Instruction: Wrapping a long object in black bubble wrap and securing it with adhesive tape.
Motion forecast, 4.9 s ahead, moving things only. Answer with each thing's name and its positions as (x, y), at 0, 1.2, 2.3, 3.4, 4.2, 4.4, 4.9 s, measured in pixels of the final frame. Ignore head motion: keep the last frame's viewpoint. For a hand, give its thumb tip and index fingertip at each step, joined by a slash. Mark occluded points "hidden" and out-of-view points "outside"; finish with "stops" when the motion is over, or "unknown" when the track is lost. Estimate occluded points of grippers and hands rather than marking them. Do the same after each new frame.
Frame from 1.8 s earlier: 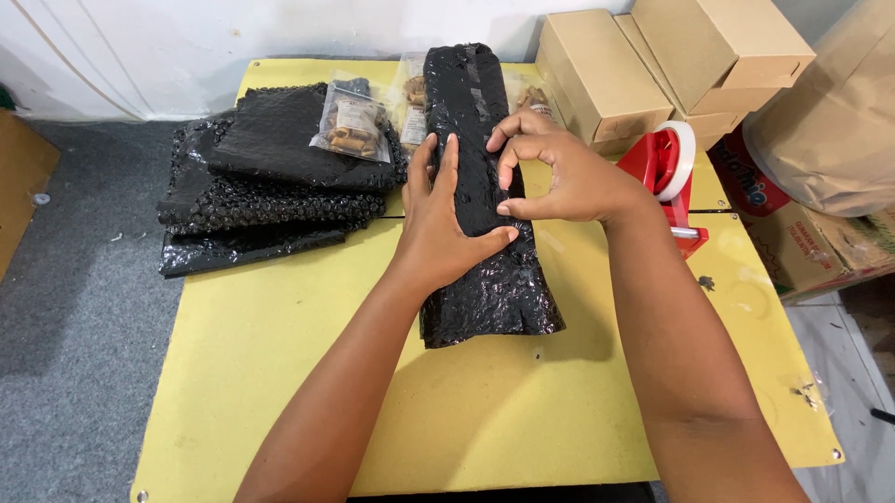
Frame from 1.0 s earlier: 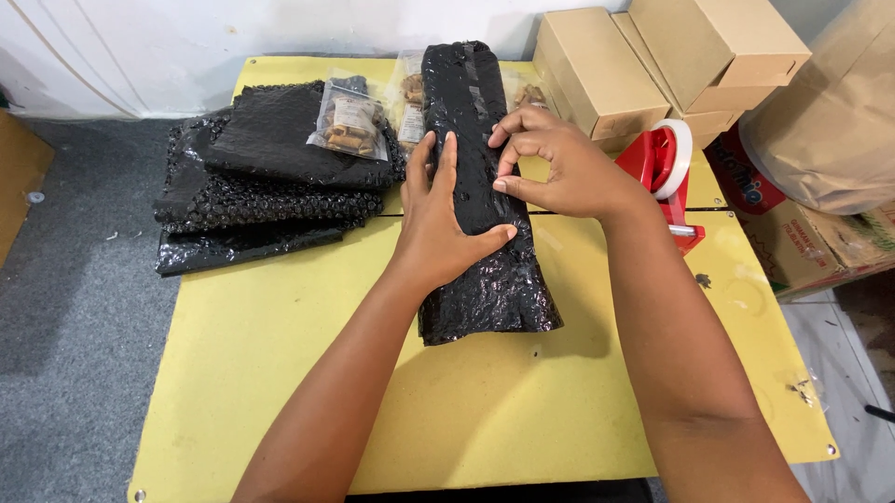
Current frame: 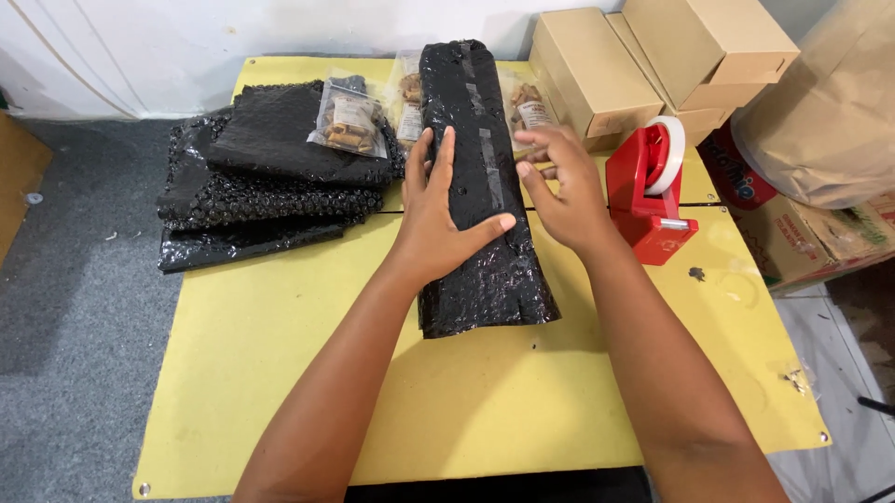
long package in black bubble wrap: (475, 189) (471, 178) (452, 162) (463, 168) stops
small piece of clear tape: hidden hidden hidden hidden (679, 215) (677, 223) (678, 240)
left hand: (511, 224)/(449, 126) (472, 237)/(470, 187) (457, 244)/(413, 163) (573, 288)/(578, 222) (641, 320)/(658, 250) (642, 322)/(656, 251) (643, 325)/(648, 264)
right hand: (524, 162)/(517, 133) (488, 242)/(501, 192) (470, 234)/(507, 165) (694, 191)/(694, 187) (697, 204)/(687, 202) (691, 214)/(682, 213) (680, 250)/(673, 246)

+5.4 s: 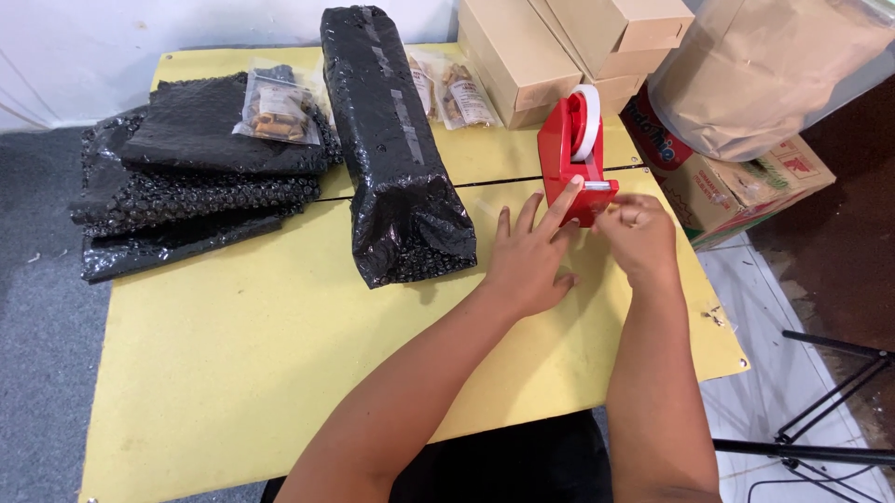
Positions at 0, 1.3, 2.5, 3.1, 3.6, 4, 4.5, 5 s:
small piece of clear tape: (598, 207) (406, 136) (428, 141) (404, 160) (405, 165) (406, 168) (404, 162) (409, 171)
left hand: (571, 282)/(572, 225) (396, 126)/(396, 117) (405, 158)/(416, 136) (386, 151)/(416, 154) (394, 157)/(407, 155) stops
right hand: (601, 219)/(599, 226) (427, 148)/(409, 145) (438, 138)/(440, 136) (411, 161)/(411, 157) (410, 165)/(410, 161) (410, 166)/(410, 165) (416, 163)/(409, 158) (420, 171)/(421, 171)

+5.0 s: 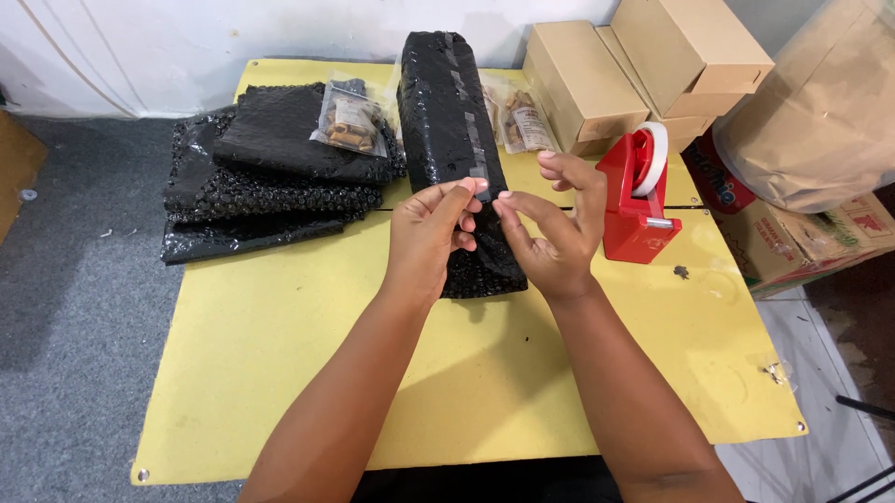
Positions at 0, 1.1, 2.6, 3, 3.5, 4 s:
small piece of clear tape: (485, 194) (497, 201) (503, 196) (484, 191) (477, 190) (505, 204)
left hand: (471, 185)/(481, 183) (487, 193)/(489, 192) (496, 200)/(500, 194) (483, 196)/(486, 195) (478, 194)/(483, 196) (483, 198)/(498, 197)
right hand: (500, 196)/(503, 196) (505, 198)/(509, 203) (508, 195)/(515, 201) (504, 201)/(507, 206) (503, 203)/(506, 208) (512, 198)/(520, 203)

